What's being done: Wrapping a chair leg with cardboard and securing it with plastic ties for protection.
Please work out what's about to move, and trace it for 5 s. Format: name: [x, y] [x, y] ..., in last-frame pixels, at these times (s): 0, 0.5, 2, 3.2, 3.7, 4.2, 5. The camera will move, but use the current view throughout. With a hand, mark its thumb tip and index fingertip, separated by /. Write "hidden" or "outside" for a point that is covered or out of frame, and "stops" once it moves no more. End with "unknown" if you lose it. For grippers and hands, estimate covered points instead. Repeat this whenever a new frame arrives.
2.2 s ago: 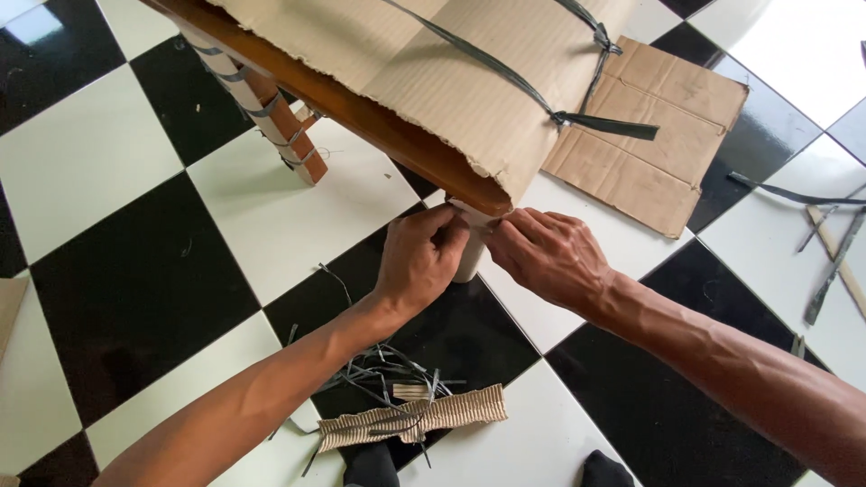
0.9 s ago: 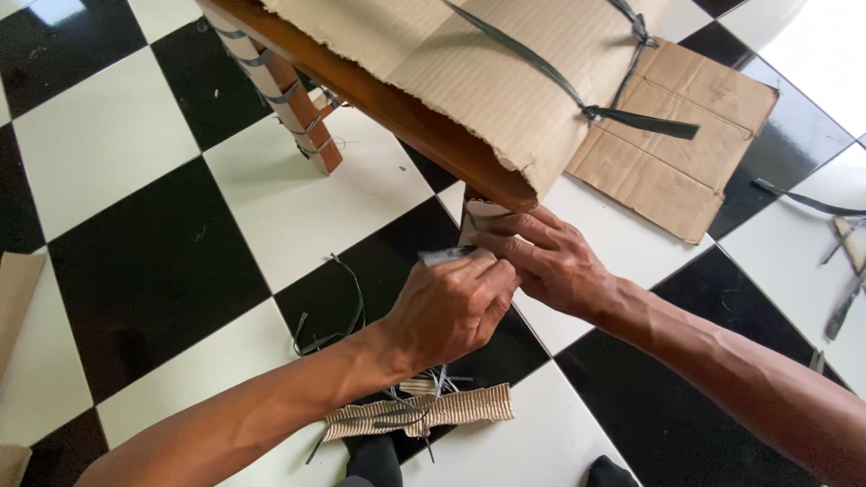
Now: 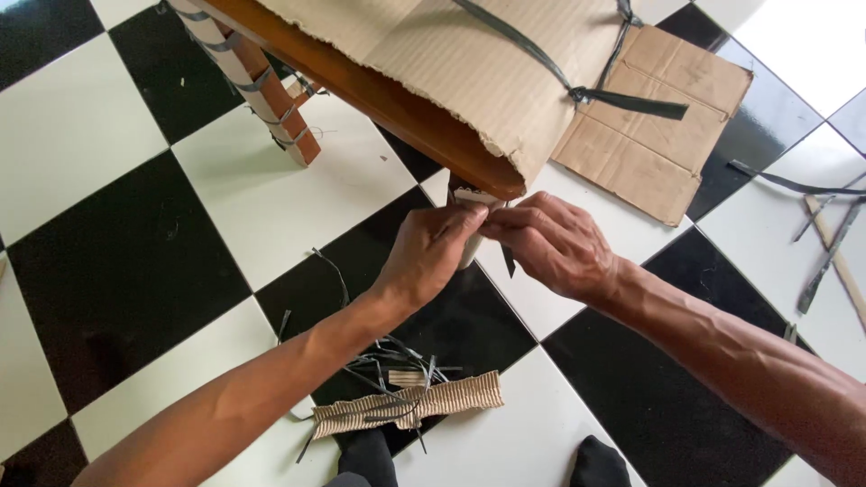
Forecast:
wide black plastic tie: [498, 233] [485, 223] [490, 213] [492, 216] [485, 217] [486, 213] [475, 213]
left hand: [479, 219]/[481, 246] [471, 223]/[474, 228] [488, 223]/[478, 209] [500, 221]/[495, 221] [493, 224]/[492, 220] [488, 221]/[480, 221] [482, 224]/[480, 231]
right hand: [505, 234]/[496, 234] [513, 231]/[512, 234] [522, 214]/[533, 206] [482, 254]/[469, 265] [494, 236]/[488, 217] [506, 222]/[505, 227] [490, 225]/[486, 219]

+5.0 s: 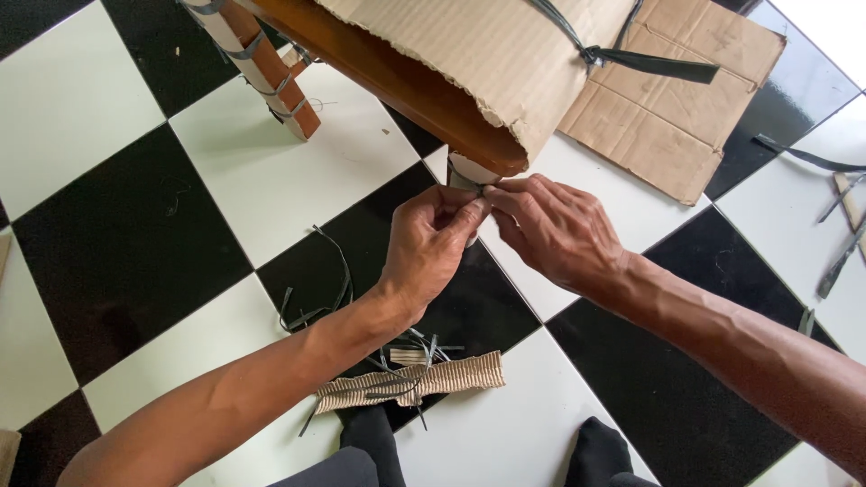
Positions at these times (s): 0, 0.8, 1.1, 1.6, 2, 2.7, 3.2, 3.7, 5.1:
wide black plastic tie: [482, 191] [491, 190] [501, 192] [511, 178] stops
thin black plastic tie: [345, 262] [345, 262] [345, 262] [345, 262] [337, 278] [389, 242] [443, 270] [573, 175] [442, 221]
left hand: [488, 202]/[486, 210] [498, 202]/[485, 208] [489, 192]/[480, 199] [440, 211]/[431, 202] [353, 293]/[343, 291] [406, 298]/[410, 272] [461, 328]/[468, 309] [417, 253]/[419, 232] [438, 225]/[434, 236]
right hand: [497, 204]/[493, 198] [500, 196]/[515, 202] [518, 180]/[520, 203] [528, 213]/[529, 203] [588, 245]/[588, 236] [497, 270]/[495, 266] [469, 281]/[466, 285] [575, 149]/[576, 154] [537, 202]/[504, 201]

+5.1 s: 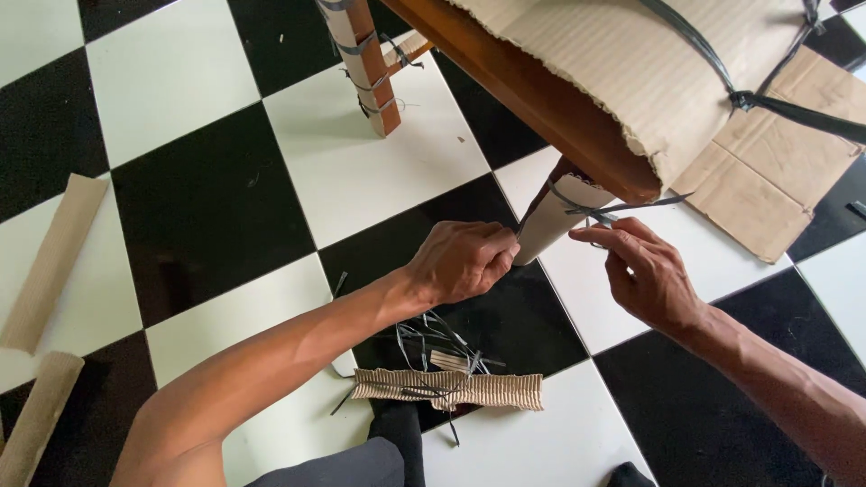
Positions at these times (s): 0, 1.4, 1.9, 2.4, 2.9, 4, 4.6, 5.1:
thin black plastic tie: [555, 237] [571, 257] [539, 261] [544, 250] [551, 236] [566, 233] [602, 220] [644, 224]
left hand: [512, 244]/[504, 254] [571, 282]/[557, 283] [536, 247]/[551, 234] [553, 244]/[543, 272] [516, 215]/[517, 214] [553, 229]/[548, 240] [550, 234]/[539, 238] [555, 239]/[538, 245]
right hand: [610, 242]/[580, 235] [561, 258]/[547, 253] [562, 261]/[552, 260] [560, 250]/[564, 254] [583, 244]/[586, 248] [607, 249]/[598, 253] [583, 241]/[596, 227] [588, 240]/[590, 245]

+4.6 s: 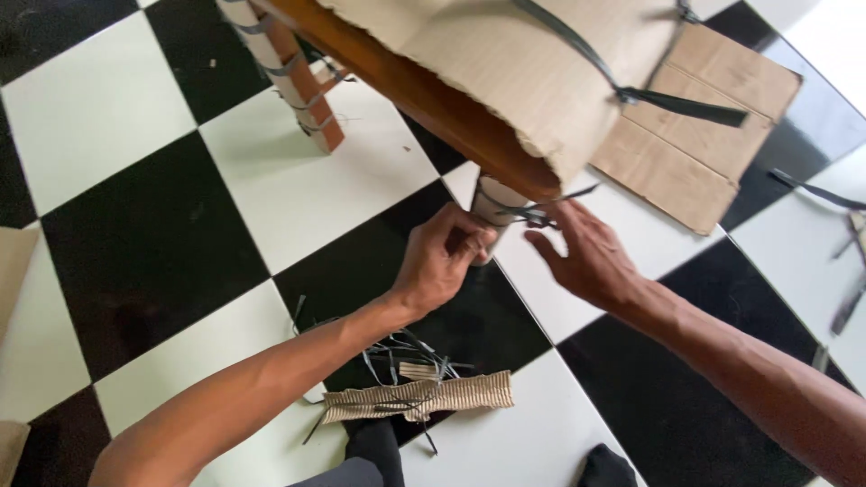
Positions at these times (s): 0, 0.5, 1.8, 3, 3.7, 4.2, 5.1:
thin black plastic tie: [498, 233] [506, 233] [513, 234] [511, 229] [522, 229] [537, 234] [523, 237]
left hand: [494, 231]/[486, 236] [501, 234]/[487, 242] [512, 225]/[509, 236] [509, 231]/[505, 243] [522, 232]/[519, 222] [522, 232]/[536, 225] [521, 247]/[515, 243]
right hand: [531, 232]/[541, 217] [535, 230]/[538, 235] [516, 244]/[506, 252] [519, 229]/[512, 228] [526, 229]/[521, 241] stops

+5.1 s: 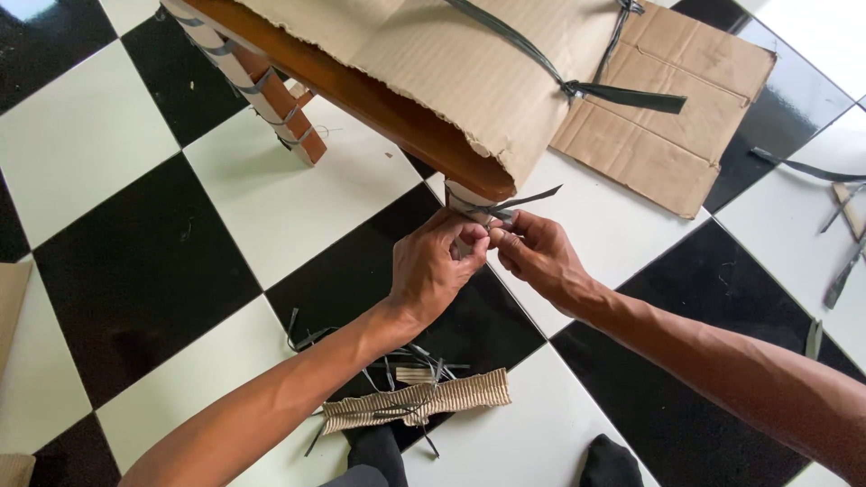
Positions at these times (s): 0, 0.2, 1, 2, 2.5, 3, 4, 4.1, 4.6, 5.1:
thin black plastic tie: [489, 231] [489, 232] [465, 216] stops
thin black plastic tie: hidden hidden [375, 300] [424, 294] [577, 265] [459, 204] [454, 256] [451, 256] [442, 260] [449, 255]
left hand: [488, 241]/[481, 238] [489, 241]/[480, 240] [370, 287]/[365, 283] [415, 251]/[424, 244] [405, 233]/[408, 219] [432, 190]/[423, 199] [422, 271]/[419, 276] [425, 278]/[420, 282] [442, 296]/[441, 297] [458, 281]/[449, 287]
right hand: [489, 227]/[490, 238] [490, 227]/[488, 238] [608, 250]/[612, 249] [443, 291]/[434, 270] [559, 196]/[543, 203] [497, 211]/[491, 206] [496, 245]/[484, 241] [497, 241]/[486, 236] [465, 251]/[462, 246] [457, 271]/[453, 268]

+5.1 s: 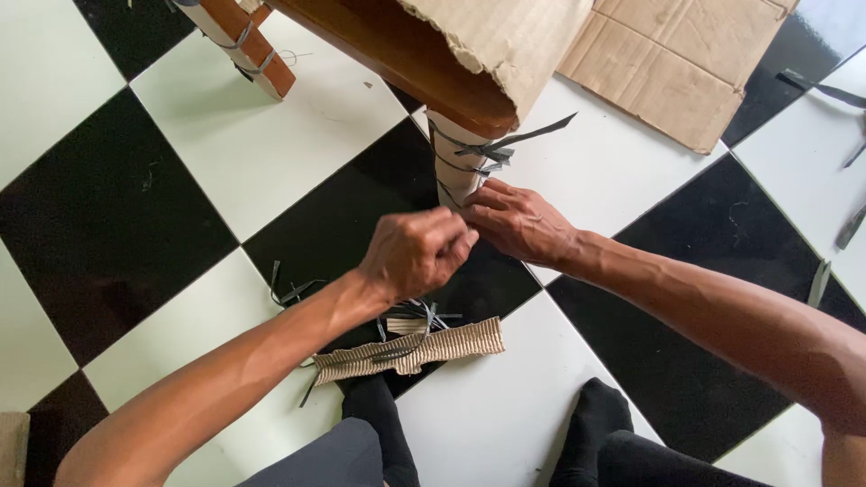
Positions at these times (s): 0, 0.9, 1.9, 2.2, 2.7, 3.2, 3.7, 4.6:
thin black plastic tie: [457, 204] [465, 206] [445, 184] [452, 172] [449, 174] [451, 179] [459, 181] [465, 198]
left hand: [468, 234]/[458, 240] [455, 209]/[451, 213] [424, 177]/[424, 181] [402, 162]/[404, 166] [408, 172]/[411, 187] [437, 185]/[430, 190] [450, 188]/[440, 193] [465, 190]/[460, 192]
right hand: [466, 223]/[462, 219] [475, 208]/[489, 214] [467, 190]/[472, 188] [484, 172]/[489, 175] [491, 161]/[488, 172] [478, 174]/[483, 163] [475, 181]/[474, 192] [467, 204]/[463, 203]

